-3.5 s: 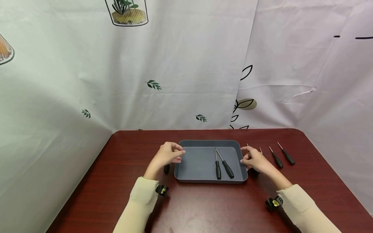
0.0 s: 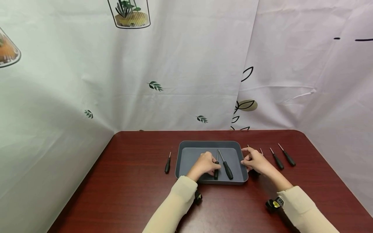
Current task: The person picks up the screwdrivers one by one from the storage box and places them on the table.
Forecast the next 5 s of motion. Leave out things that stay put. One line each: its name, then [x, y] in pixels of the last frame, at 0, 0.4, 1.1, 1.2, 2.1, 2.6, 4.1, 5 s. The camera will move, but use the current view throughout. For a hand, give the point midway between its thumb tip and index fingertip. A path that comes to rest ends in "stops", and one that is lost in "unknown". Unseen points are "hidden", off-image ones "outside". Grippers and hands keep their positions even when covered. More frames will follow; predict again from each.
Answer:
black-handled screwdriver: [217, 166] [215, 166] [213, 162] [213, 162] [210, 156] [204, 153] [182, 150] [170, 152]
left hand: [217, 169] [216, 167] [213, 162] [212, 162] [208, 157] [203, 153] [180, 151] [167, 153]

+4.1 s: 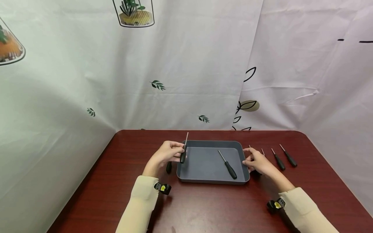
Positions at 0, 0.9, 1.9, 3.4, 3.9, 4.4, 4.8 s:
black-handled screwdriver: [184, 149] [172, 151] [162, 155] [157, 160] stops
left hand: [182, 150] [169, 152] [157, 156] [151, 161] [150, 163] stops

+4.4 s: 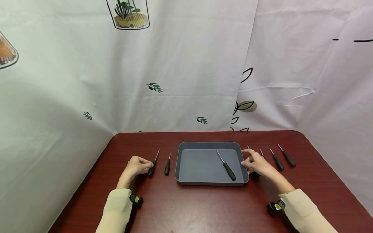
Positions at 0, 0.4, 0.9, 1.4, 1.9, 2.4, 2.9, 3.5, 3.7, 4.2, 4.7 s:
left hand: [148, 168] [148, 168] [147, 168] [147, 164] [154, 161] [166, 159] [183, 159] [199, 159] [203, 159] [212, 162] [220, 164]

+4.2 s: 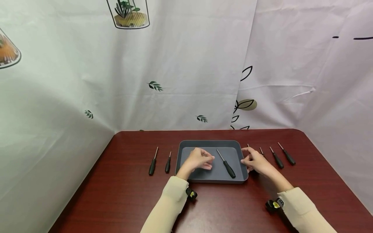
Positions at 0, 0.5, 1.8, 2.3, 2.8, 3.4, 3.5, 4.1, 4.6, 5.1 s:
black-handled screwdriver: [226, 164] [226, 164] [227, 165] [225, 164] [223, 163] [222, 162] [223, 160] [221, 156] [218, 154] [214, 152]
left hand: [212, 160] [220, 162] [225, 162] [225, 164] [223, 165] [222, 163] [223, 162] [221, 156] [218, 153] [214, 151]

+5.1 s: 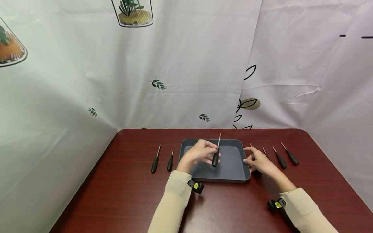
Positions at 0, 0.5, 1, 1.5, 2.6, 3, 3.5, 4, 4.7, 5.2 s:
black-handled screwdriver: [217, 151] [210, 149] [203, 147] [193, 144] [165, 142] [156, 143] [147, 146] [142, 149] [140, 152] [141, 154]
left hand: [216, 150] [210, 149] [202, 146] [192, 143] [162, 141] [152, 143] [143, 145] [138, 148] [136, 151] [137, 154]

